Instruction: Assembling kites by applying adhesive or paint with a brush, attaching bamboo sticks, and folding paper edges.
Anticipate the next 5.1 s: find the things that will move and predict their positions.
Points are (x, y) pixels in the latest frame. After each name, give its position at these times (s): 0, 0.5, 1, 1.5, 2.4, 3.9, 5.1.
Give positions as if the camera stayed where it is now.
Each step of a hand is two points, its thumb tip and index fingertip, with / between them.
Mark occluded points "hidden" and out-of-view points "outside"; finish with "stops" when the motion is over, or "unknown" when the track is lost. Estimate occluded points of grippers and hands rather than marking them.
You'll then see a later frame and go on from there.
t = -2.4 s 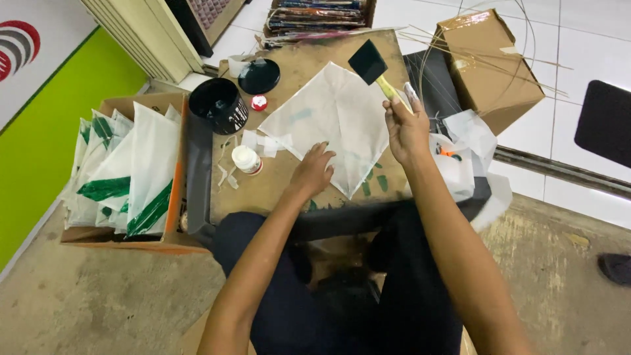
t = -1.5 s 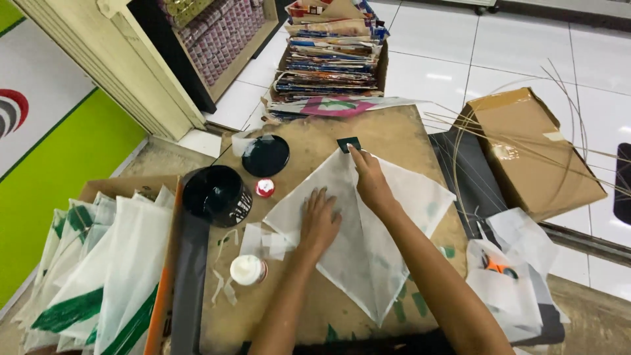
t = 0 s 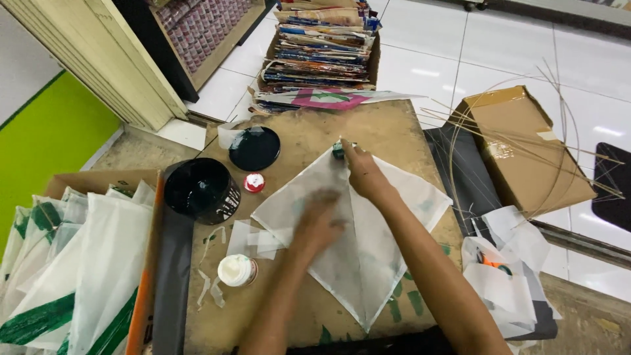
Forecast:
paintbrush with yellow handle: (341, 149) (341, 148) (340, 155) (341, 174) (345, 216) (362, 199) (347, 167)
white diamond kite: (353, 227) (353, 223) (353, 224) (350, 226) (351, 233) (361, 240) (367, 246)
left hand: (344, 224)/(338, 194) (356, 234)/(354, 207) (352, 234)/(352, 205) (352, 237)/(349, 203) (353, 242)/(329, 204) (337, 253)/(321, 213) (330, 243)/(315, 202)
right hand: (355, 167)/(343, 140) (354, 165)/(344, 138) (352, 172)/(343, 143) (352, 187)/(347, 157) (361, 233)/(345, 195) (370, 205)/(375, 177) (346, 170)/(348, 150)

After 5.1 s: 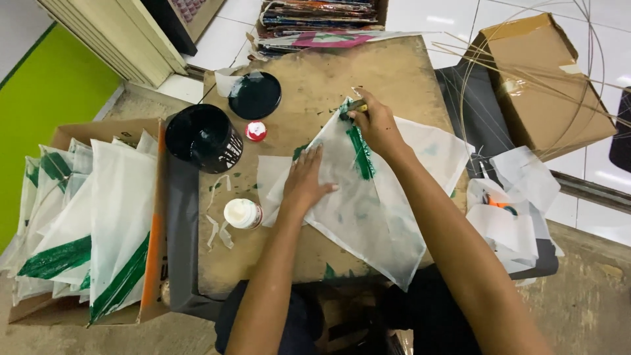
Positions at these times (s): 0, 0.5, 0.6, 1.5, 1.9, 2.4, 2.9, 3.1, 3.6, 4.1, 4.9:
paintbrush with yellow handle: (353, 107) (353, 118) (355, 120) (359, 151) (359, 176) (366, 223) (384, 241) (408, 216) (284, 123) (195, 128) (185, 130)
white diamond kite: (373, 185) (367, 193) (367, 196) (370, 194) (368, 196) (369, 194) (369, 195) (367, 198) (370, 191) stops
left hand: (335, 187)/(320, 147) (335, 187)/(320, 147) (338, 182)/(321, 148) (356, 194)/(330, 149) (346, 186)/(329, 147) (341, 183)/(327, 145) (333, 177)/(317, 144) (329, 163)/(320, 138) (208, 150)/(206, 141) (150, 151)/(155, 137) (155, 151)/(156, 136)
right hand: (352, 111)/(355, 89) (349, 117)/(355, 93) (349, 117)/(356, 93) (353, 150)/(363, 127) (356, 175)/(366, 150) (363, 231)/(372, 206) (385, 248)/(399, 219) (422, 222)/(443, 192) (293, 120)/(294, 98) (207, 121)/(187, 91) (202, 132)/(168, 116)

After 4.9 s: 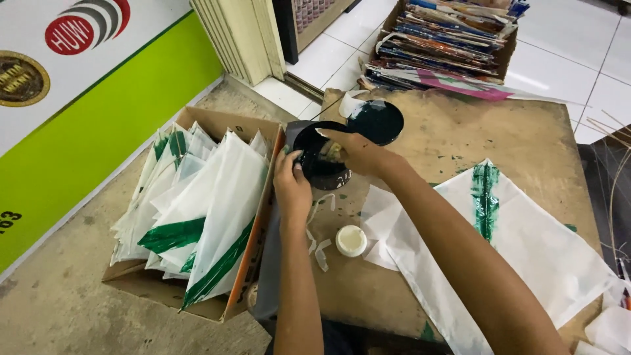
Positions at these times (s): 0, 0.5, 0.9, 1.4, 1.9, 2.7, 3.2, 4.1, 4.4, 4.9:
paintbrush with yellow handle: (328, 151) (368, 120) (404, 110) (386, 117) (384, 118) (388, 111) (414, 105) (593, 229) (605, 235) (556, 217)
white diamond kite: (490, 252) (490, 252) (490, 252) (490, 252) (490, 252) (490, 252) (490, 252) (474, 260) (479, 265) (476, 267)
left hand: (295, 165)/(299, 151) (309, 161)/(310, 145) (333, 160)/(334, 144) (359, 166)/(366, 150) (360, 165)/(365, 149) (363, 167)/(367, 151) (366, 169)/(368, 152) outside outside (483, 275)/(490, 269)
right hand: (344, 157)/(318, 134) (393, 114)/(396, 91) (416, 101)/(427, 77) (391, 123)/(381, 92) (401, 126)/(381, 93) (391, 113)/(383, 108) (420, 99)/(432, 80) outside/(628, 232) outside/(628, 229) (555, 219)/(560, 200)

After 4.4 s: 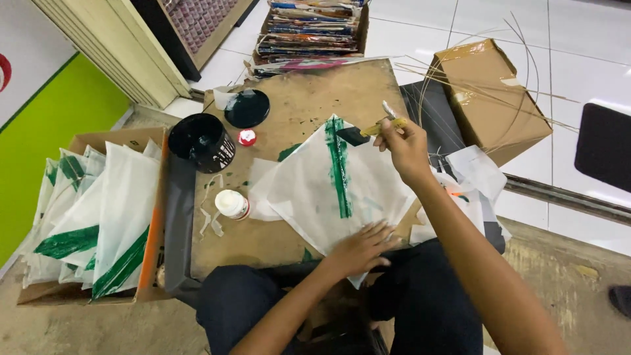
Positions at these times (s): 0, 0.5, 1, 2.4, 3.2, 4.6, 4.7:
paintbrush with yellow handle: (368, 132) (349, 132) (331, 115) (327, 144) (338, 189) (345, 238) (345, 242)
left hand: (390, 265)/(400, 239) (333, 195)/(336, 189) (307, 172)/(302, 155) (317, 180)/(312, 162) (316, 176)/(313, 162) (331, 223)/(326, 192) (332, 223)/(326, 193)
right hand: (384, 118)/(380, 124) (350, 134)/(347, 119) (327, 114)/(324, 100) (326, 146)/(321, 134) (331, 200)/(328, 184) (335, 254)/(332, 237) (336, 260)/(333, 241)

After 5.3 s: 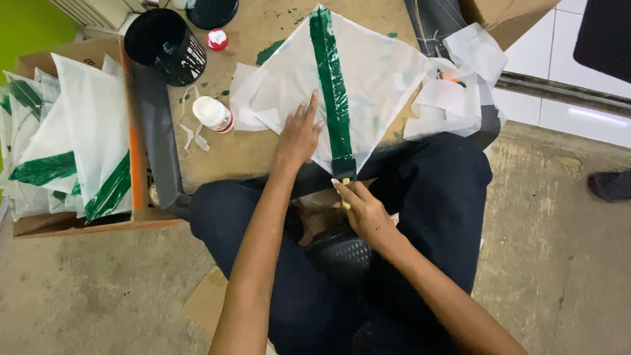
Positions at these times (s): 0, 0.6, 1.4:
paintbrush with yellow handle: (345, 181) (352, 206) (317, 43)
white diamond kite: (332, 91) (333, 91) (319, 95)
left hand: (323, 121)/(316, 92) (322, 122)/(315, 96) (256, 61)/(253, 46)
right hand: (338, 200)/(333, 182) (350, 228)/(339, 211) (342, 44)/(353, 19)

